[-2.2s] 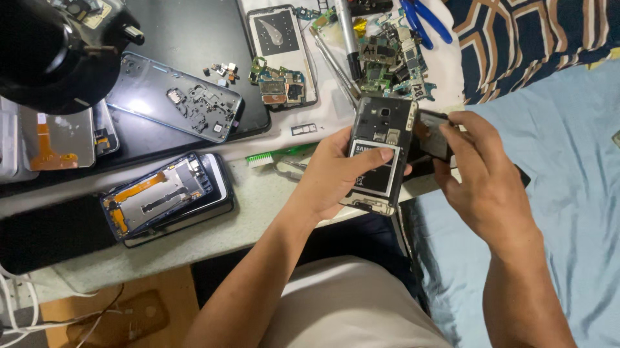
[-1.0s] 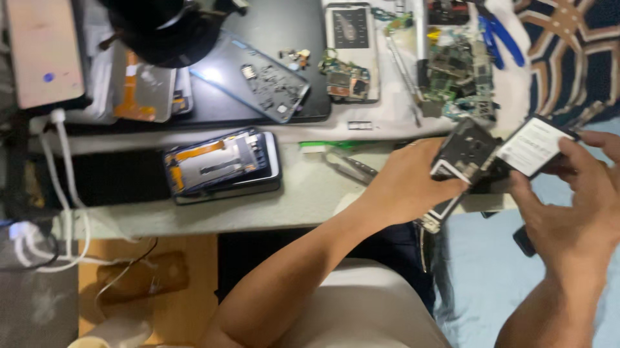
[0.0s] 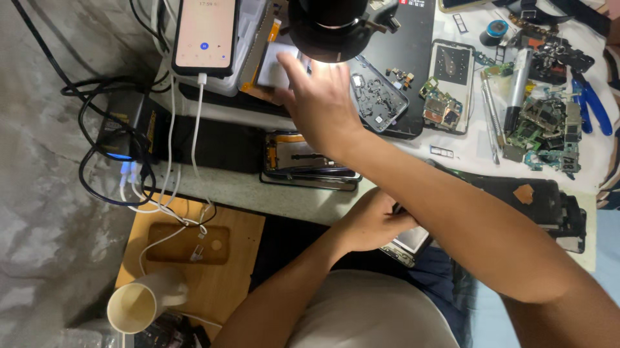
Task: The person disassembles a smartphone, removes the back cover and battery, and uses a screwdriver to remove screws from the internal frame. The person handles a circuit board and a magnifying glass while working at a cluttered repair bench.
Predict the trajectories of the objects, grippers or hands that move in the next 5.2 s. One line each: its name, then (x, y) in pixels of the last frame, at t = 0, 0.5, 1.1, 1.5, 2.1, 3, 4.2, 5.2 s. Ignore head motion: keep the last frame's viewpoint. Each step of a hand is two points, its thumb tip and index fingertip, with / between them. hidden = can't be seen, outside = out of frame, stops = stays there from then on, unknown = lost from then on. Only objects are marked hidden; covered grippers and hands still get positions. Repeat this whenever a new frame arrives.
black smartphone with back cover off: (411, 230) (412, 227) (415, 199) (410, 192) (408, 189) (401, 184) (411, 186) (386, 199)
phone battery with pale label: (280, 66) (279, 31) (285, 44) (285, 44) (285, 44) (285, 44) hidden hidden
black and silver Samsung battery: (412, 238) (412, 235) (410, 214) (409, 207) (406, 204) (402, 204) (281, 63) (273, 59)
left hand: (424, 219)/(430, 207) (425, 215)/(425, 205) (404, 199)/(423, 171) (401, 190)/(415, 169) (386, 167)/(415, 163) (403, 182)/(416, 174) (386, 181)/(405, 183) (388, 189)/(393, 178)
right hand: (283, 92)/(283, 56) (280, 68)/(289, 34) (468, 172)/(465, 154) (426, 225)/(445, 194) (412, 229)/(427, 196) (413, 226)/(420, 199) (275, 89)/(283, 72) (445, 227)/(446, 218)

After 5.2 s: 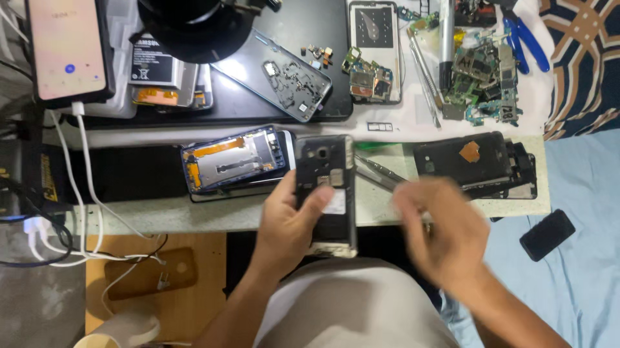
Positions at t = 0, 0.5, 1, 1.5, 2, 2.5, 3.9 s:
black smartphone with back cover off: (325, 195) (322, 209) (329, 209) (339, 205) (348, 198) (351, 200) (346, 200)
silver precision screwdriver with red cap: (384, 171) (380, 174) (381, 195) (394, 199) (428, 189) (414, 176) (386, 166)
left hand: (323, 186)/(332, 170) (347, 238)/(310, 180) (339, 235)/(320, 180) (349, 230)/(337, 180) (357, 224)/(345, 179) (356, 225)/(351, 183) (355, 225)/(350, 185)
right hand: (391, 210)/(390, 201) (387, 185)/(386, 170) (384, 203)/(387, 182) (400, 208)/(402, 195) (422, 192)/(428, 177) (402, 178)/(407, 162) (380, 172)/(381, 159)

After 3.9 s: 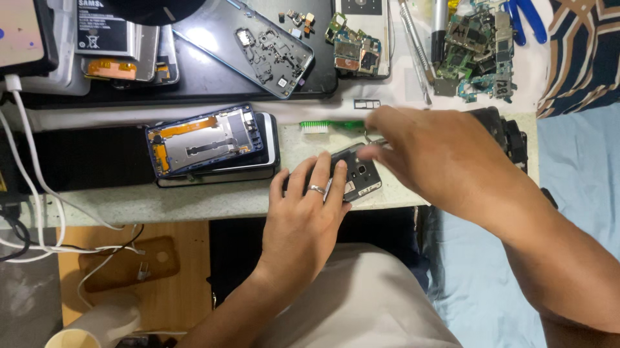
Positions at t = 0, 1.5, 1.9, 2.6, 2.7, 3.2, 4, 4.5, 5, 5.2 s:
black smartphone with back cover off: (335, 181) (333, 178) (337, 178) (344, 179) (349, 179) (361, 175) (360, 177) (352, 181) (341, 182) (341, 182)
silver precision screwdriver with red cap: (382, 143) (370, 142) (384, 156) (381, 143) (383, 143) (408, 170) (388, 170) stops
left hand: (345, 207)/(340, 164) (349, 200)/(335, 159) (348, 175)/(340, 146) (345, 160)/(341, 138) (344, 156)/(344, 136) (346, 148)/(346, 149) (343, 149)/(341, 147) (344, 146)/(344, 145) (347, 133)/(343, 131) (302, 83)/(290, 74)
right hand: (373, 150)/(374, 135) (374, 155)/(371, 131) (391, 163)/(390, 148) (385, 153)/(391, 142) (384, 152)/(391, 142) (411, 180)/(418, 167) (396, 179)/(402, 170) (392, 179)/(400, 162) (391, 178)/(405, 168) (389, 176)/(406, 167)

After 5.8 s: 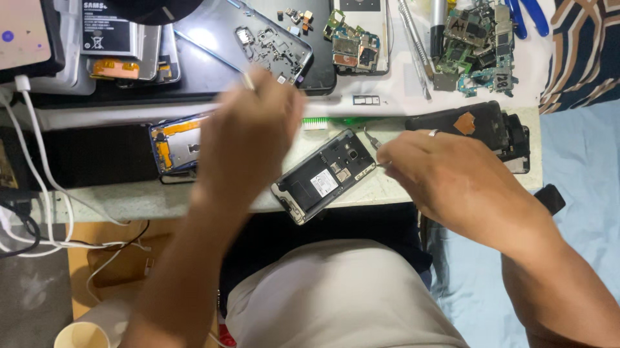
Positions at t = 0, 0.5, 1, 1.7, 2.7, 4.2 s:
silver precision screwdriver with red cap: (385, 165) (383, 167) (379, 165) (389, 166) (393, 164) (398, 165)
left hand: (298, 99)/(282, 107) (341, 200)/(338, 177) (340, 199)/(338, 179) (342, 199)/(338, 178) (361, 177)/(362, 169) (362, 173)/(362, 170)
right hand: (395, 174)/(390, 158) (393, 175)/(391, 155) (392, 177)/(391, 158) (395, 176)/(391, 155) (407, 172)/(405, 160) (413, 178)/(409, 162)

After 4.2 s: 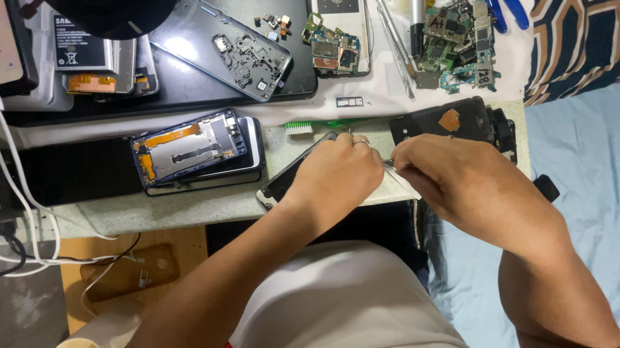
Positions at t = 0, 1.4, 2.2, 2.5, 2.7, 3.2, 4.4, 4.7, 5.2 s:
silver precision screwdriver with red cap: (390, 162) (380, 167) (376, 164) (371, 164) (383, 159) (388, 161) (402, 158) (404, 161) (409, 167)
left hand: (355, 171)/(356, 168) (343, 193)/(354, 169) (341, 196)/(353, 168) (339, 197)/(352, 168) (340, 197)/(351, 169) (340, 195)/(352, 169) (355, 183)/(352, 181) (357, 171)/(358, 165) (356, 168)/(358, 170)
right hand: (405, 174)/(401, 158) (388, 176)/(393, 164) (383, 176)/(385, 158) (381, 176)/(378, 156) (379, 168)/(384, 154) (391, 171)/(387, 153) (410, 171)/(409, 154) (412, 173)/(412, 156) (417, 177)/(419, 161)

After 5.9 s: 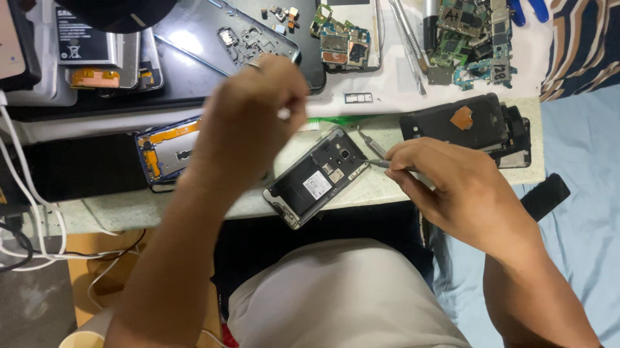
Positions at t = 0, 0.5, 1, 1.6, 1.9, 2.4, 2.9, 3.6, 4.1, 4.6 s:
silver precision screwdriver with red cap: (389, 164) (374, 163) (367, 153) (350, 157) (351, 157) (352, 156) (361, 156) (350, 163) (350, 165) (334, 159)
left hand: (303, 91)/(299, 92) (235, 56)/(228, 62) (293, 147)/(290, 146) (322, 204)/(314, 187) (323, 205)/(315, 187) (322, 205)/(314, 188) (322, 205)/(314, 188) (332, 196)/(320, 173) (333, 195)/(321, 173) (325, 200)/(316, 171)
right hand: (395, 176)/(401, 164) (379, 174)/(386, 163) (372, 162)/(368, 144) (366, 164)/(360, 154) (366, 169)/(358, 148) (364, 168)/(363, 152) (370, 165)/(362, 146) (360, 173)/(357, 156) (354, 173)/(358, 157) (357, 176)/(346, 158)

